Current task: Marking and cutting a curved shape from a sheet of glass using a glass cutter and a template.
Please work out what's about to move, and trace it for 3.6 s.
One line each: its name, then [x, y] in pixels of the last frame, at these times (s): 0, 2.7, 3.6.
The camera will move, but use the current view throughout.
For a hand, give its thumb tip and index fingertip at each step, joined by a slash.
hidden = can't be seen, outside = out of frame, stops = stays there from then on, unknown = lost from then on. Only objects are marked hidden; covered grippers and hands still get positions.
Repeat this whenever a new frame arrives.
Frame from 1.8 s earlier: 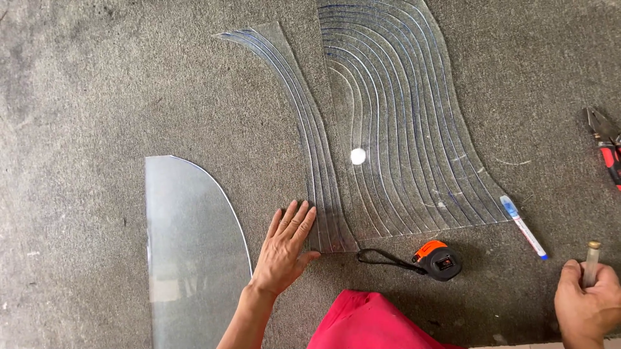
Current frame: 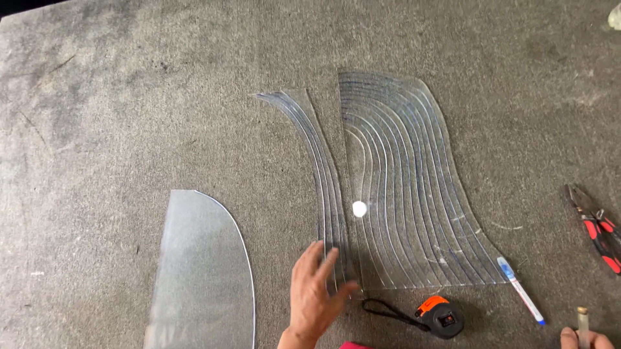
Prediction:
white marker pen with blue end: [522, 293] hidden outside
translucent blue marker cap: [505, 268] hidden outside
glass cutter with brass cap: [583, 332] [559, 183] [559, 183]
plain glass sheet with one rounded edge: [202, 281] [263, 277] [177, 347]
left hand: [359, 288]/[342, 245] outside outside

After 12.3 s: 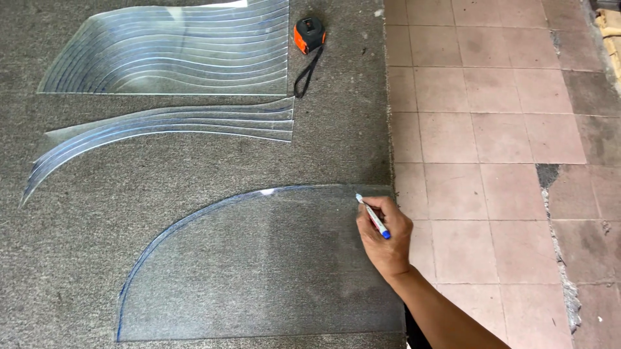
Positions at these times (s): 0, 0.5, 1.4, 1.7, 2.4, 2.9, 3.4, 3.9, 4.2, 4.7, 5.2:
white marker pen with blue end: [375, 218] [459, 218] [302, 180] [291, 176] [288, 172] [296, 168] [311, 167] [332, 167] [349, 169] [370, 171] [404, 178]
translucent blue marker cap: hidden hidden [279, 318] [282, 303] [282, 300] [282, 294] [284, 294] stops
right hand: [358, 210]/[363, 205] [445, 210]/[447, 203] [299, 192]/[294, 194] [289, 192]/[287, 194] [286, 187]/[284, 189] [294, 183]/[294, 185] [309, 184]/[311, 185] [333, 186]/[332, 186] [348, 187]/[348, 186] [371, 189]/[370, 189] [407, 194]/[407, 193]

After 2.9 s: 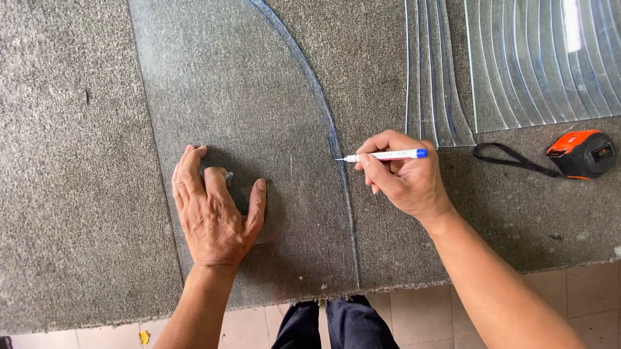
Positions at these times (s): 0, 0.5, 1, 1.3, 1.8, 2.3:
white marker pen with blue end: [385, 156] [389, 175] [395, 203] [397, 223] [400, 250] [400, 291]
right hand: [364, 158]/[360, 158] [367, 178]/[365, 179] [371, 208]/[370, 206] [374, 227]/[374, 226] [377, 255]/[377, 253] [380, 297]/[381, 297]

